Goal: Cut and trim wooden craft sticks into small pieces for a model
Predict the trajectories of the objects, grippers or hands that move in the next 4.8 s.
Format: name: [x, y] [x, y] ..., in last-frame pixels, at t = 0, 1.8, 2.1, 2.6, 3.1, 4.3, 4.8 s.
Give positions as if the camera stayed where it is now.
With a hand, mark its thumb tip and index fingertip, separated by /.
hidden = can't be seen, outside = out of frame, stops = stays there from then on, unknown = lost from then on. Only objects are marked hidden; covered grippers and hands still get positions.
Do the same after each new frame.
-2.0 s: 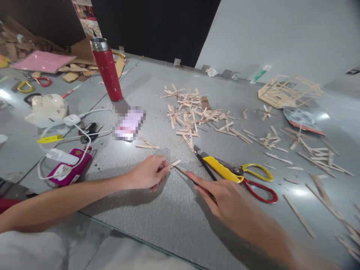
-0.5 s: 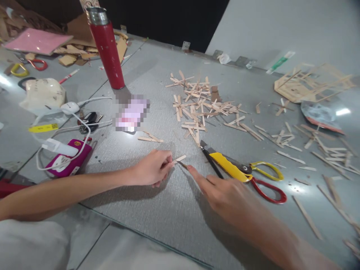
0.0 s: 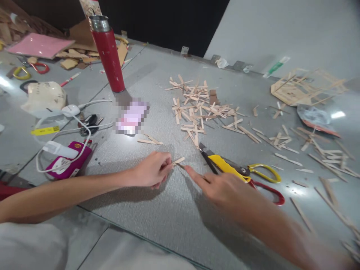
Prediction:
wooden craft stick: [175, 163] [176, 158] [175, 159] [176, 158] [175, 158] [175, 155] [178, 152]
thin metal-tipped carving tool: [188, 172] [188, 165] [185, 166] [190, 159] [187, 167] [189, 168] [200, 166]
left hand: [172, 166]/[167, 171] [176, 163]/[167, 168] [175, 164]/[167, 168] [174, 164]/[167, 167] [175, 163]/[167, 167] [172, 167]/[174, 146] [179, 159]/[170, 136]
right hand: [216, 185]/[185, 169] [193, 164]/[196, 175] [202, 173]/[190, 175] [194, 160]/[204, 172] [197, 174]/[186, 171] [192, 173]/[184, 163] [200, 171]/[192, 163]

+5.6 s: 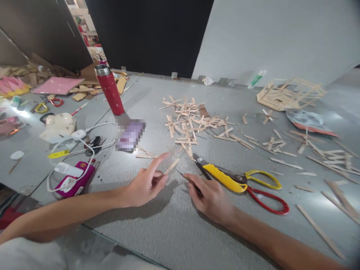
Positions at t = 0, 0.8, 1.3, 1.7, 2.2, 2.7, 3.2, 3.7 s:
thin metal-tipped carving tool: [187, 179] [188, 183] [190, 183] [186, 173] [179, 175] stops
left hand: [166, 176]/[167, 155] [157, 176]/[163, 180] [161, 180]/[163, 181] [165, 169]/[166, 179] [165, 169]/[165, 181] [166, 170]/[163, 183] stops
right hand: [191, 183]/[182, 178] [189, 184]/[182, 179] [189, 184]/[181, 177] [192, 182]/[183, 167] [189, 186]/[179, 174] [192, 187]/[179, 175] [193, 191]/[178, 177] [193, 192]/[177, 175]

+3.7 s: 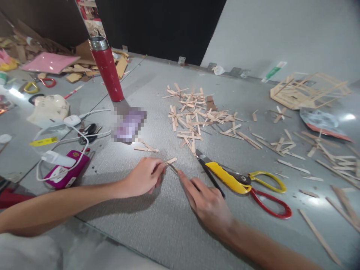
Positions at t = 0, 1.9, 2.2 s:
thin metal-tipped carving tool: [178, 173] [179, 159] [182, 165]
right hand: [193, 189]/[178, 171] [184, 160]/[177, 161] [179, 165]/[176, 169]

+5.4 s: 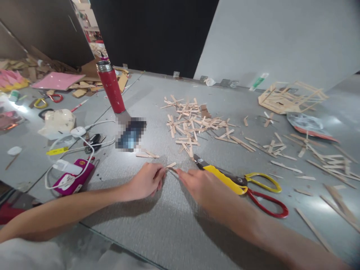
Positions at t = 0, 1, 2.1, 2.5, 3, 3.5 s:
wooden craft stick: [169, 167] [169, 167] [169, 166] [168, 166] [173, 165] [179, 169]
thin metal-tipped carving tool: [178, 172] [176, 170] [176, 169] [176, 167] [184, 175] [190, 179]
left hand: [167, 170]/[162, 183] [165, 172]/[161, 182] [164, 172]/[162, 182] [165, 171]/[161, 181] [162, 175]/[168, 173] [165, 182]/[174, 174]
right hand: [194, 186]/[177, 177] [190, 176]/[181, 179] [194, 175]/[183, 182] [187, 164]/[185, 174] [198, 183]/[186, 184] [190, 182]/[188, 187]

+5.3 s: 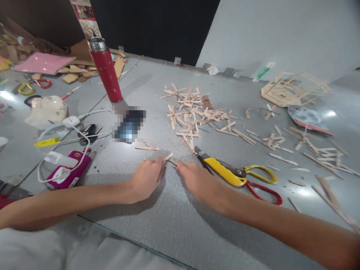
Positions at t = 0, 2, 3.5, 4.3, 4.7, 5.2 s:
wooden craft stick: [166, 159] [165, 157] [165, 157] [182, 166] [183, 168] [192, 181]
thin metal-tipped carving tool: hidden [174, 158] [173, 162] [187, 173] [188, 174] [190, 178]
left hand: [159, 165]/[160, 171] [158, 163]/[159, 170] [156, 165]/[159, 171] [169, 178]/[172, 167] [165, 181]/[173, 171] [166, 185]/[178, 176]

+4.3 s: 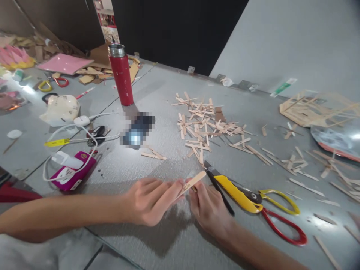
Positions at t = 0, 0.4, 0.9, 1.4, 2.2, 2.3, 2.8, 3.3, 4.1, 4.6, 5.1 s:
wooden craft stick: [192, 183] [192, 185] [203, 202] [198, 194] [188, 193] [187, 192] [175, 167] stops
thin metal-tipped carving tool: [195, 191] [197, 192] [200, 197] [197, 192] [190, 189] [189, 187] [192, 185] [192, 187] [181, 166] [180, 166] [182, 180]
left hand: [176, 195]/[181, 184] [171, 196]/[182, 187] [173, 203]/[187, 195] [175, 201]/[187, 196] [176, 205]/[182, 204] [176, 204]/[183, 199] [172, 173]/[173, 180] [169, 170]/[165, 188] [168, 171]/[164, 181] [169, 171]/[165, 181] [172, 170]/[166, 181]
right hand: [193, 188]/[184, 189] [196, 190]/[185, 188] [196, 189]/[186, 183] [195, 187]/[185, 183] [193, 190]/[182, 189] [192, 189]/[182, 189] [193, 189]/[185, 177] [194, 192]/[187, 186] [183, 161]/[182, 166] [184, 163]/[179, 168] [188, 195]/[178, 182]

